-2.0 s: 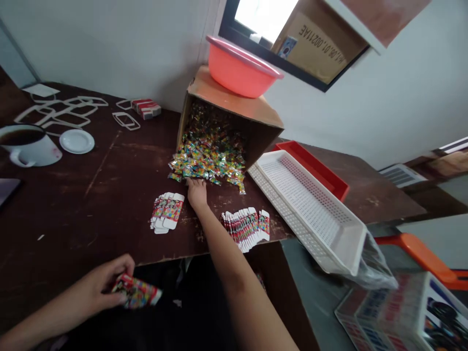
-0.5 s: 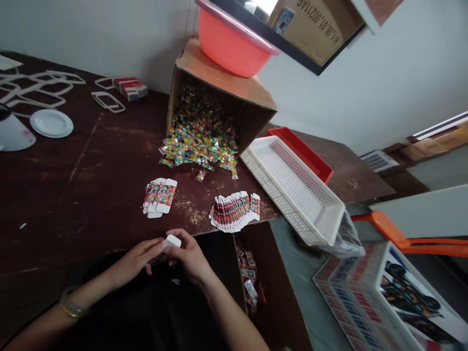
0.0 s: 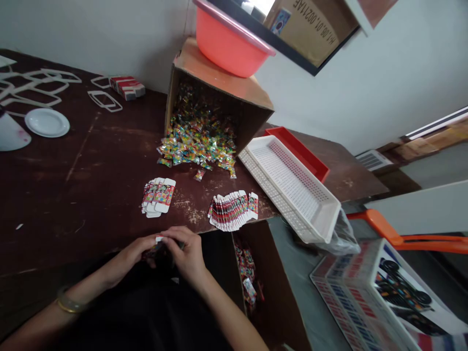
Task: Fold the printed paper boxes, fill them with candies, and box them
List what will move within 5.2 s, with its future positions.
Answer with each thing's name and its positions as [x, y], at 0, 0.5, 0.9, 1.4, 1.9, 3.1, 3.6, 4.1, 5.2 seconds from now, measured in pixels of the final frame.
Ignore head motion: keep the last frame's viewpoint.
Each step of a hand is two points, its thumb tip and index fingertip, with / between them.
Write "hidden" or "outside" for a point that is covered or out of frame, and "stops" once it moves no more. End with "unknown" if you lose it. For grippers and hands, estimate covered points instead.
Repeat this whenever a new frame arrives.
white mug with dark rim: [10, 131] [10, 131] [10, 131] [10, 131] [10, 131] [10, 131] [10, 131] outside outside
left hand: [158, 240]/[166, 242] [162, 250]/[170, 242] [162, 242]/[170, 240] [163, 235]/[172, 241] [160, 236]/[171, 234] [154, 228]/[161, 219] outside outside outside/[8, 148]
right hand: [164, 238]/[159, 234] [167, 236]/[161, 239] [171, 231]/[165, 241] [164, 238]/[164, 240] [167, 238]/[160, 233] unknown

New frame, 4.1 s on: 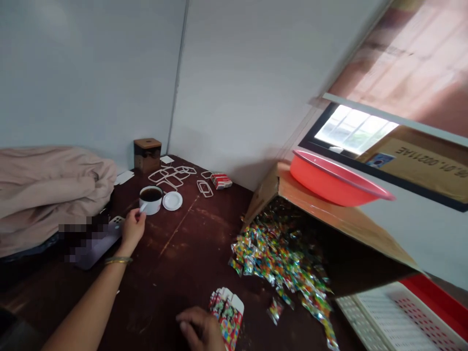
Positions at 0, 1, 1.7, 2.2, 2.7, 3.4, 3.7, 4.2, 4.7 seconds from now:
white mug with dark rim: [151, 200] [151, 199] [150, 199] [148, 201] [149, 201] [154, 217] [160, 228] [175, 266] [186, 272]
round white mug lid: [173, 201] [173, 201] [184, 223] [139, 257] [113, 263] [112, 255] [121, 257] [133, 277] [140, 289]
left hand: [145, 211]/[142, 208] [145, 210]/[148, 213] [145, 207]/[147, 216] [137, 244]/[147, 247] [100, 257]/[114, 247] [101, 254]/[109, 241] [108, 255]/[116, 243] [114, 277]/[124, 266] [117, 286]/[126, 275]
right hand: [179, 310]/[174, 309] [180, 202]/[187, 200] [196, 228]/[195, 234] [158, 242]/[159, 250] [142, 207]/[142, 209] [158, 222]/[159, 223] [171, 229]/[173, 244] [199, 271]/[205, 287] [215, 278]/[221, 299]

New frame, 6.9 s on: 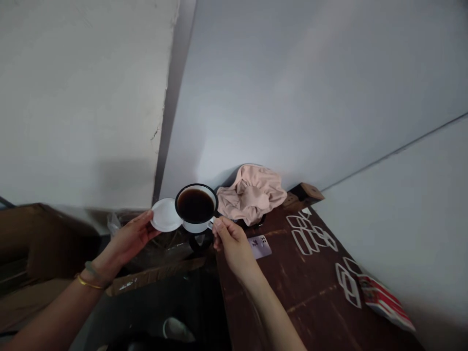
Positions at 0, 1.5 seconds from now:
round white mug lid: [166, 214] [157, 213]
left hand: [154, 212]/[160, 207] [145, 211]/[147, 208]

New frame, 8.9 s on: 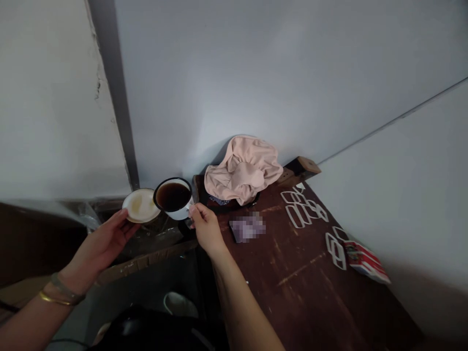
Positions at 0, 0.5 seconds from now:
white mug with dark rim: [174, 199] [191, 204]
right hand: [191, 207]/[191, 219] [207, 214]/[205, 228]

